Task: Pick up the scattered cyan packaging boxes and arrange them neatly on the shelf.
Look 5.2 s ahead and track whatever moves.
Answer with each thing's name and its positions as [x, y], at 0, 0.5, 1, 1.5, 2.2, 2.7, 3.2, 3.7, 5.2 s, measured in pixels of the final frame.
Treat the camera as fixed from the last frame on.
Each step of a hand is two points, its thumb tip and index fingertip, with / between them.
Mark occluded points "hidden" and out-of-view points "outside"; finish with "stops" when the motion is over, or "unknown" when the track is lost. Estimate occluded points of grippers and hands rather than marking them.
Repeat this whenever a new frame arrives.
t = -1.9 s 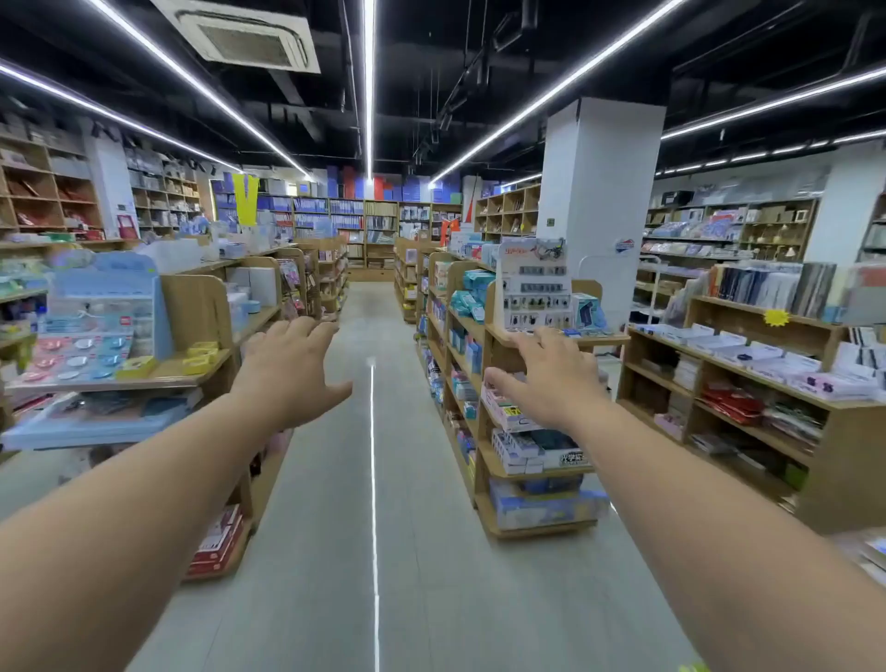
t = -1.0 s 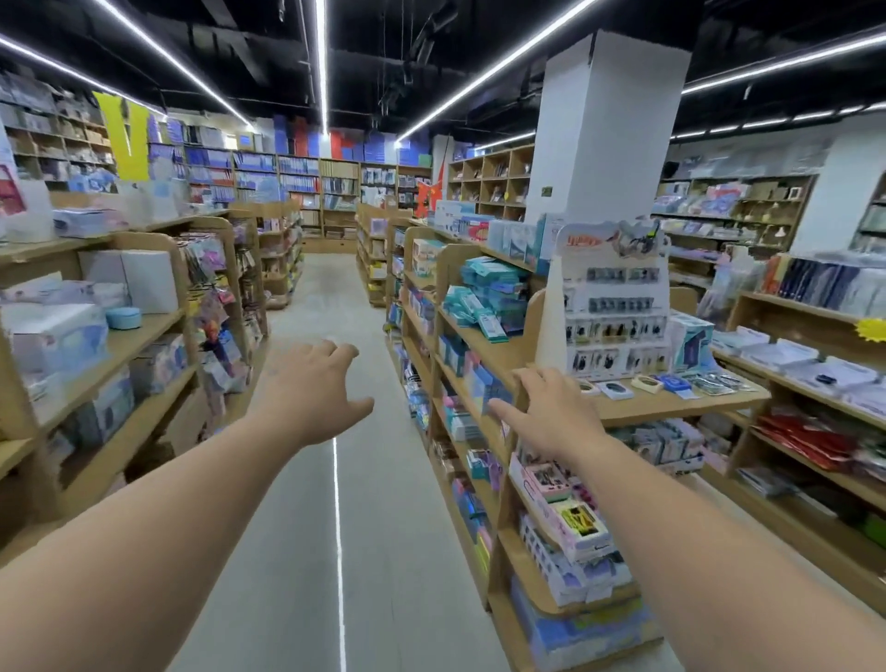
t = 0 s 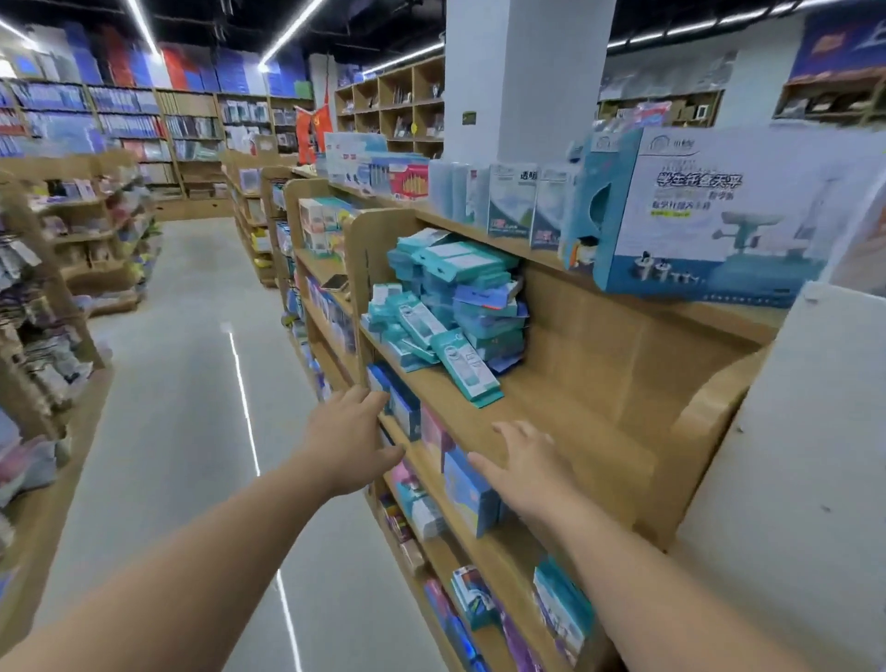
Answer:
cyan packaging box: [467, 367] [467, 367] [467, 367] [472, 386] [501, 439] [599, 452] [694, 449] [724, 454] [750, 463]
left hand: [410, 441]/[391, 389] [437, 379]/[441, 350] [431, 373]/[442, 351] [422, 374]/[446, 359] [491, 430]/[509, 426] [586, 429]/[589, 432] [658, 427]/[668, 428] [669, 418]/[684, 427] [397, 294]/[397, 291]
right hand: [469, 449]/[494, 421] [462, 404]/[491, 400] [455, 388]/[487, 375] [454, 405]/[494, 389] [504, 444]/[538, 419] [602, 458]/[642, 456] [635, 466]/[678, 461] [658, 447]/[721, 455] [424, 334]/[416, 345]

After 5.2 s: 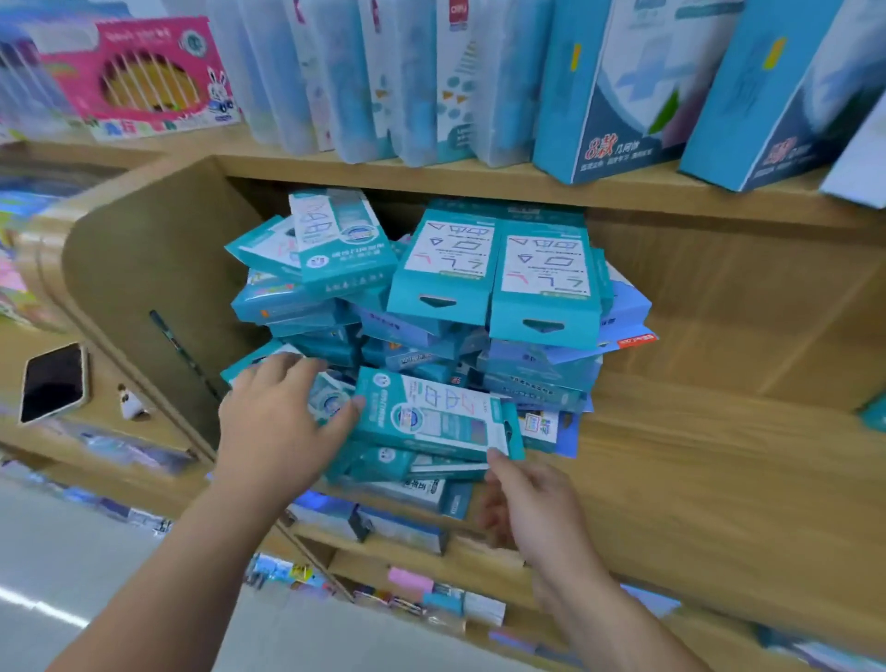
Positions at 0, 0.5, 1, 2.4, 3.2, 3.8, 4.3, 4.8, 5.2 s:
cyan packaging box: [439, 414] [421, 420] [442, 440] outside outside outside outside stops
cyan packaging box: [316, 391] [281, 405] [274, 409] outside outside [845, 423] [878, 427] outside outside
left hand: [355, 396]/[319, 375] [303, 408]/[275, 380] [286, 408]/[242, 364] [836, 515]/[818, 420] [859, 419]/outside [823, 429]/[822, 370] [861, 436]/[854, 375] outside outside
right hand: [488, 452]/[487, 483] [439, 422]/[426, 452] [468, 441]/[461, 446] outside outside outside outside outside outside

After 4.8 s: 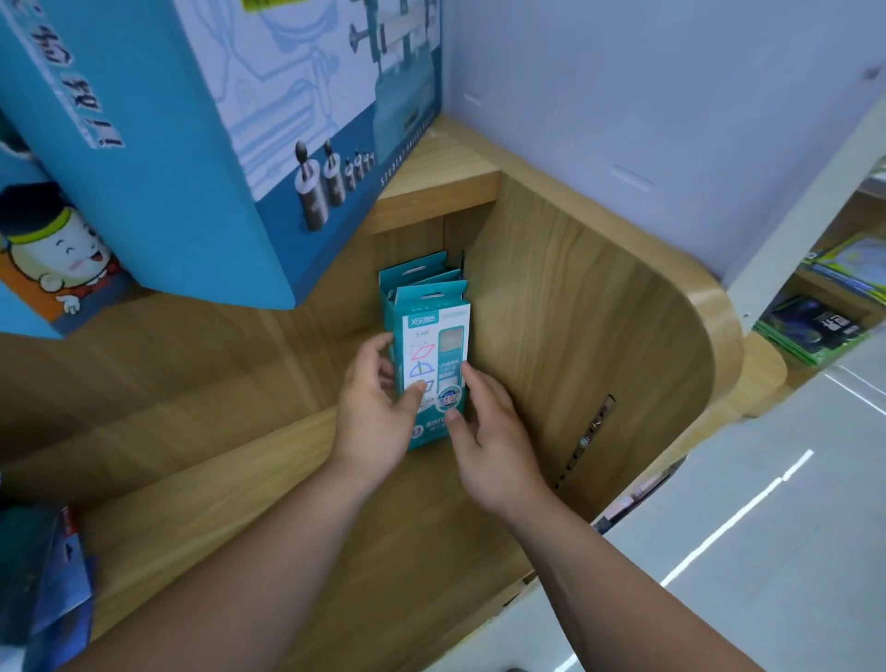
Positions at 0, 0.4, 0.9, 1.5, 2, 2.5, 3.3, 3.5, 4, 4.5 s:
cyan packaging box: [432, 363] [429, 354] [436, 347] [438, 356] [438, 353] [440, 331] stops
left hand: [420, 385]/[396, 340] [404, 364]/[389, 349] [408, 349]/[381, 324] [400, 336]/[385, 322] [414, 367]/[381, 329] [261, 522]/[229, 505] unknown
right hand: [452, 405]/[462, 360] [438, 393]/[459, 347] [437, 386]/[459, 322] [443, 403]/[445, 331] [450, 404]/[455, 338] [313, 505]/[312, 467] outside outside outside unknown

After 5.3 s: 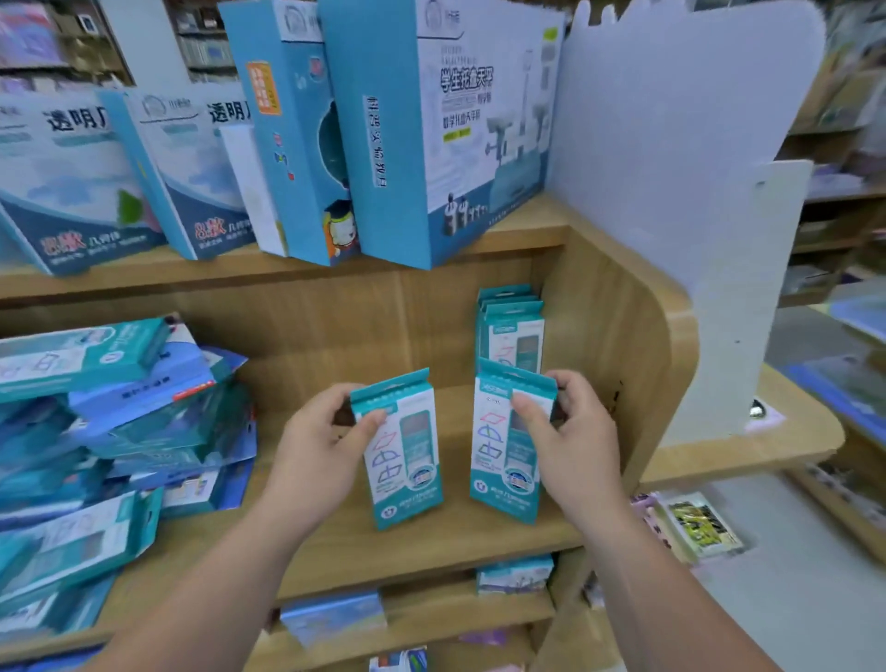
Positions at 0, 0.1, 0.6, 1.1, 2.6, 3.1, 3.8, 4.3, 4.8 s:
cyan packaging box: [509, 441] [512, 432] [500, 411] [505, 382] [517, 326] stops
cyan packaging box: [400, 448] [406, 443] [425, 410] [445, 399] [489, 398] [521, 384] [522, 375] stops
left hand: [378, 410]/[381, 399] [385, 404]/[388, 395] [415, 389]/[412, 370] [435, 377]/[427, 348] [483, 377]/[470, 349] [499, 383]/[488, 358] [439, 417]/[430, 399] [229, 528]/[200, 508] outside
right hand: [519, 394]/[531, 385] [522, 391]/[537, 385] [515, 401]/[534, 378] [517, 383]/[551, 339] [509, 421]/[529, 390] [492, 434]/[519, 380] [481, 433]/[494, 394] [287, 534]/[292, 495] [106, 550]/[128, 530]

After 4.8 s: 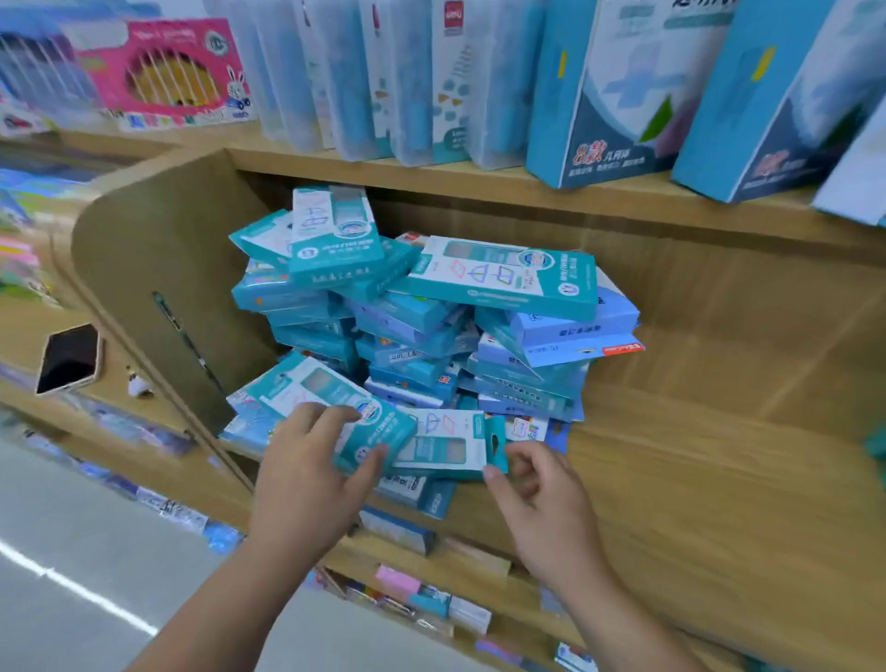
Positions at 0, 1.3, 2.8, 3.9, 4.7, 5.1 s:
cyan packaging box: [446, 442] [451, 439] [511, 531] outside outside outside
cyan packaging box: [336, 409] [340, 423] [416, 505] [864, 551] [842, 525] [839, 521]
left hand: [379, 443]/[355, 421] [343, 429]/[309, 381] [393, 497]/[407, 451] [849, 568]/[856, 485] [821, 530]/[843, 459] [817, 526]/[852, 455]
right hand: [486, 471]/[500, 458] [446, 445]/[474, 428] [561, 493]/[566, 477] outside outside outside

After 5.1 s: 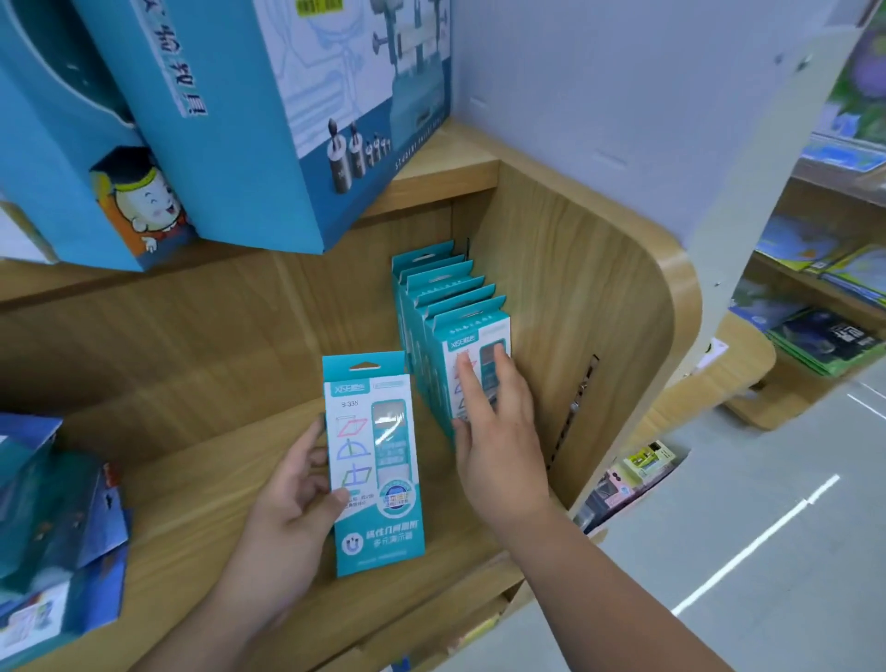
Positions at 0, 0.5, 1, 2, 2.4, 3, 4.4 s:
cyan packaging box: [473, 367] [474, 323] [474, 323] [474, 323] [474, 323] hidden hidden
cyan packaging box: [374, 463] [460, 429] [485, 398] [495, 390] [495, 390] hidden hidden
left hand: [345, 492]/[331, 419] [440, 467]/[422, 394] [469, 440]/[441, 376] [308, 485]/[292, 449] outside unknown
right hand: [459, 417]/[466, 354] [504, 464]/[504, 407] [497, 463]/[501, 403] [392, 476]/[383, 437] [29, 566]/[39, 505] outside outside

